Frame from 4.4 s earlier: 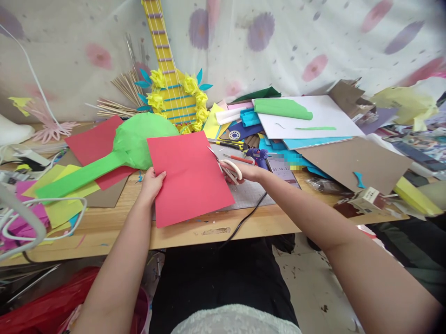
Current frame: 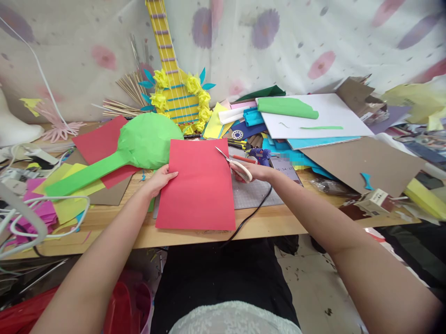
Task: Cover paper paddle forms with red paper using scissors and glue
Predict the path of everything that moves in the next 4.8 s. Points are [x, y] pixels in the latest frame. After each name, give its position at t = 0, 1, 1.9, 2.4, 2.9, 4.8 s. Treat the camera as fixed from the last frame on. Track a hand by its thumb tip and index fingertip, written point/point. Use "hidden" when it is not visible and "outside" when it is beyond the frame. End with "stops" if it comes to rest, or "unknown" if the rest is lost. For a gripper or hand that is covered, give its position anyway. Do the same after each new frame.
red paper sheet: [197, 184] [194, 192] [193, 195] [192, 196] [196, 196] [192, 197]
right hand: [229, 165]/[231, 173] [231, 167]/[233, 177] [233, 174]/[239, 177] [234, 173]/[239, 178] [233, 174]/[238, 176] [234, 167]/[238, 179]

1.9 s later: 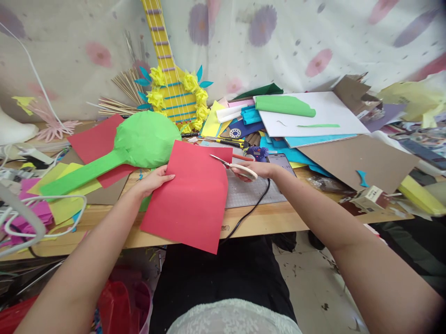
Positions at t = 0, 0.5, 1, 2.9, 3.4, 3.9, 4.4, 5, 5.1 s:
left hand: [180, 176]/[179, 171] [179, 176]/[180, 169] [184, 174]/[185, 168] [183, 173]/[184, 167] [182, 176]/[185, 169] [186, 172]/[190, 165] stops

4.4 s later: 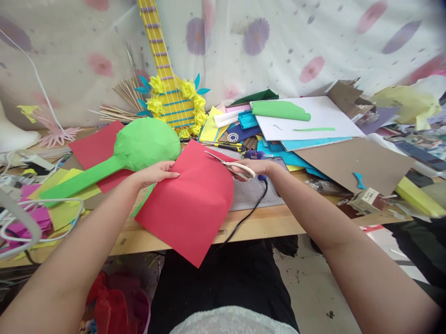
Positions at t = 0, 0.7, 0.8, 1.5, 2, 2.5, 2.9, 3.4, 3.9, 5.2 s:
red paper sheet: [190, 200] [190, 204] [189, 204] [187, 206] [190, 206] [187, 207] [186, 208] [184, 209] [182, 211] [181, 215]
white-handled scissors: [232, 166] [230, 166] [230, 166] [232, 168] [228, 165] [227, 166] [227, 167] [228, 168] [226, 169] [223, 170]
left hand: [184, 176]/[190, 169] [183, 177]/[189, 172] [183, 177]/[188, 172] [183, 178]/[189, 172] [188, 180]/[193, 173] [186, 180]/[191, 174] [185, 180]/[191, 174] [183, 181]/[190, 174] [183, 183]/[189, 178] [185, 185]/[187, 178]
right hand: [230, 170]/[236, 177] [228, 172]/[229, 175] [228, 173]/[230, 176] [232, 177]/[232, 179] [225, 171]/[231, 176] [226, 172]/[230, 177] [227, 174]/[231, 177] [228, 175]/[232, 178] [226, 175]/[231, 179] [222, 178]/[230, 177]

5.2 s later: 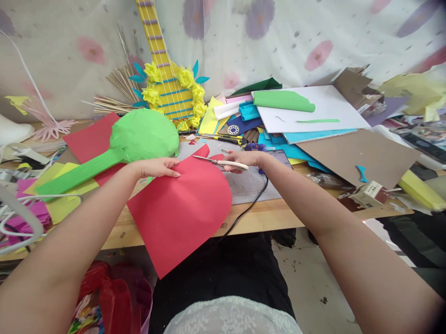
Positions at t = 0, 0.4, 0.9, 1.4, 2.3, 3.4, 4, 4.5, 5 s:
red paper sheet: [180, 209] [179, 210] [177, 211] [178, 209] [191, 162] [176, 171] [180, 171] [172, 158] [179, 139]
white-handled scissors: [222, 163] [221, 162] [219, 161] [218, 159] [229, 155] [229, 156] [228, 156] [231, 156] [232, 151]
left hand: [183, 179]/[185, 172] [183, 180]/[186, 174] [182, 179]/[187, 173] [183, 175]/[186, 170] [168, 158]/[163, 152] [138, 165]/[124, 156] [165, 150]/[158, 132] [149, 139]/[144, 135] [157, 153]/[152, 148]
right hand: [221, 171]/[230, 171] [218, 170]/[220, 173] [217, 169]/[209, 168] [215, 165]/[222, 168] [221, 164]/[224, 157] [225, 163]/[228, 160] [226, 163]/[227, 156] [224, 160]/[229, 159] unknown

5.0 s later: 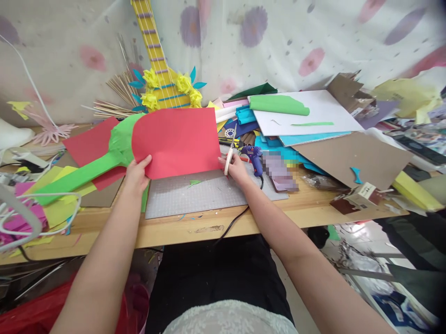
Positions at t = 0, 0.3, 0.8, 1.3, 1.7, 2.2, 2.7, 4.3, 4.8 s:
red paper sheet: [176, 143] [185, 167] [185, 167] [174, 155] [180, 160] [181, 164] stops
white-handled scissors: [228, 154] [229, 150] [226, 137] [230, 149] [226, 163] stops
left hand: [154, 157]/[150, 152] [151, 163]/[153, 161] [164, 184]/[163, 171] [156, 168]/[153, 164] [161, 171]/[158, 168] [164, 173]/[162, 170] stops

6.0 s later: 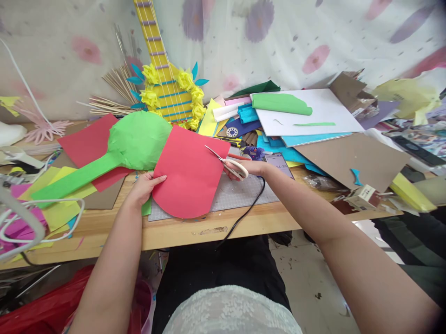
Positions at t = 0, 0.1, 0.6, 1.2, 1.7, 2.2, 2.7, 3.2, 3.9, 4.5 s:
red paper sheet: [190, 173] [189, 173] [189, 173] [189, 175] [193, 178] [192, 178] [191, 179] [190, 179] [192, 183] [192, 185]
right hand: [222, 169]/[231, 175] [222, 167]/[231, 175] [227, 167]/[233, 174] [233, 172]/[236, 174] [230, 169]/[237, 176] stops

